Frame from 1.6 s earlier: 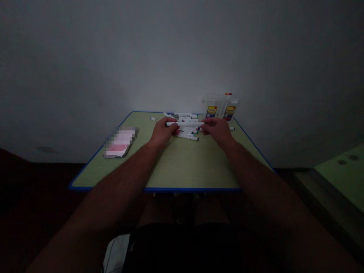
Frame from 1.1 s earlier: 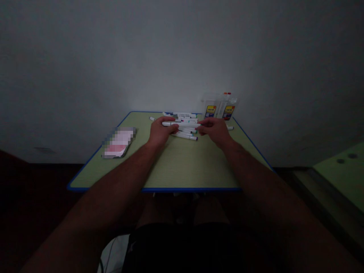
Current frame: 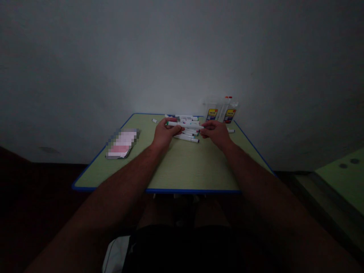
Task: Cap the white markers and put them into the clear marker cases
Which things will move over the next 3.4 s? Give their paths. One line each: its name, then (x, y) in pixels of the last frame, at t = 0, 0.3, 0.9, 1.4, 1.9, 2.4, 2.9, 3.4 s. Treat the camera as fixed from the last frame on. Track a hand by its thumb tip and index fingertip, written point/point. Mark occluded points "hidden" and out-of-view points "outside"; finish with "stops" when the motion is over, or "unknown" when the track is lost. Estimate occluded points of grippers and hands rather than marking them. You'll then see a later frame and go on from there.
white marker with green ends: (185, 125) (186, 125) (183, 123) (185, 124) (182, 124) (183, 128) (188, 133) (193, 127)
left hand: (182, 126)/(176, 120) (184, 126)/(180, 122) (178, 123)/(178, 125) (185, 125)/(182, 122) (184, 124)/(181, 123) (186, 127)/(185, 129) (188, 137)/(190, 133) (183, 135)/(185, 129)
right hand: (198, 130)/(202, 126) (198, 130)/(203, 126) (196, 129)/(199, 124) (199, 132)/(200, 128) (197, 134)/(197, 130) (198, 127)/(200, 128) (198, 126)/(199, 127) (208, 120)/(208, 121)

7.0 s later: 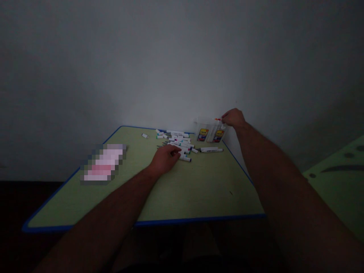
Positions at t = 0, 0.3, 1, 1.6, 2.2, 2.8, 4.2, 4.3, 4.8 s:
white marker with purple ends: (212, 151) (212, 151) (212, 151) (212, 151) (212, 156) (212, 154) (215, 143) stops
left hand: (178, 154)/(181, 151) (178, 154)/(180, 150) (166, 146)/(169, 143) (157, 141)/(158, 138) (158, 143)/(159, 140) (159, 143)/(161, 140) (192, 151)/(194, 149) (193, 152)/(194, 149) (197, 156)/(198, 155)

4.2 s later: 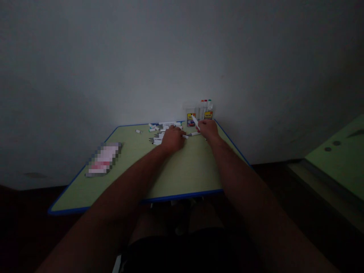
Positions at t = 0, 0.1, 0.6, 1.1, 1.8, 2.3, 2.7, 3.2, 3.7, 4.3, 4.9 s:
white marker with purple ends: (198, 125) (198, 125) (198, 126) (184, 136) (180, 138) stops
left hand: (183, 138)/(186, 135) (184, 138)/(186, 136) (187, 141)/(189, 140) (166, 140)/(166, 139) stops
right hand: (199, 124)/(195, 126) (198, 123)/(195, 125) (197, 123)/(194, 125) (183, 131)/(184, 129) (183, 132)/(183, 130) stops

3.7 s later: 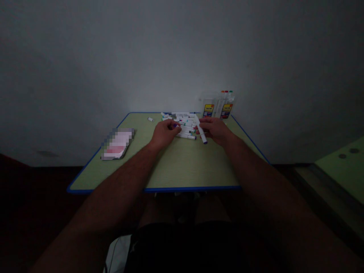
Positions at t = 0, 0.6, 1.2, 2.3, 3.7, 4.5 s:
white marker with purple ends: (201, 130) (201, 130) (201, 130) (195, 133) (191, 135) (191, 133)
left hand: (180, 128)/(179, 127) (180, 128)/(179, 126) (180, 128)/(179, 127) (176, 127)/(175, 123) (183, 135)/(182, 131) (184, 134)/(182, 129)
right hand: (198, 126)/(196, 123) (198, 125)/(197, 122) (198, 124)/(198, 122) (194, 133)/(191, 130) (194, 136)/(188, 133) (192, 134)/(190, 130)

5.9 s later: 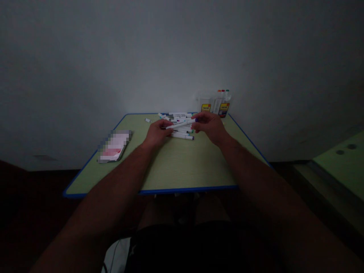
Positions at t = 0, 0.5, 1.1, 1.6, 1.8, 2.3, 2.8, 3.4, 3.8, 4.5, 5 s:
purple-tipped marker cap: (192, 121) (172, 126) (171, 124) (166, 122) (166, 122) stops
left hand: (174, 131)/(172, 126) (179, 128)/(176, 124) (179, 127)/(176, 122) (173, 123)/(170, 119) (172, 124)/(170, 120) (174, 125)/(171, 120) (173, 124)/(172, 120) (173, 123)/(172, 120) (173, 125)/(173, 121) (174, 126)/(175, 121) (175, 126)/(177, 122)
right hand: (189, 124)/(191, 119) (195, 129)/(194, 128) (197, 126)/(195, 124) (198, 119)/(199, 116) (199, 119)/(199, 115) (197, 119)/(198, 116) (195, 121)/(196, 118) (197, 120)/(196, 119) (196, 119)/(200, 120) (198, 120)/(201, 120) (198, 121)/(202, 121)

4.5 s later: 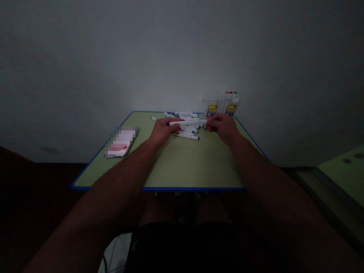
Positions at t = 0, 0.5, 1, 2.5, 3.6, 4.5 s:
purple-tipped marker cap: (172, 124) (173, 124) (171, 126) (203, 120) (170, 114) (196, 121)
left hand: (181, 125)/(182, 121) (182, 126)/(183, 122) (184, 127)/(181, 125) (179, 127)/(177, 123) (185, 126)/(183, 122) (187, 131)/(186, 127)
right hand: (204, 121)/(208, 121) (204, 121)/(208, 122) (201, 123)/(205, 124) (200, 123)/(203, 118) (196, 130)/(196, 128) (197, 127)/(197, 123)

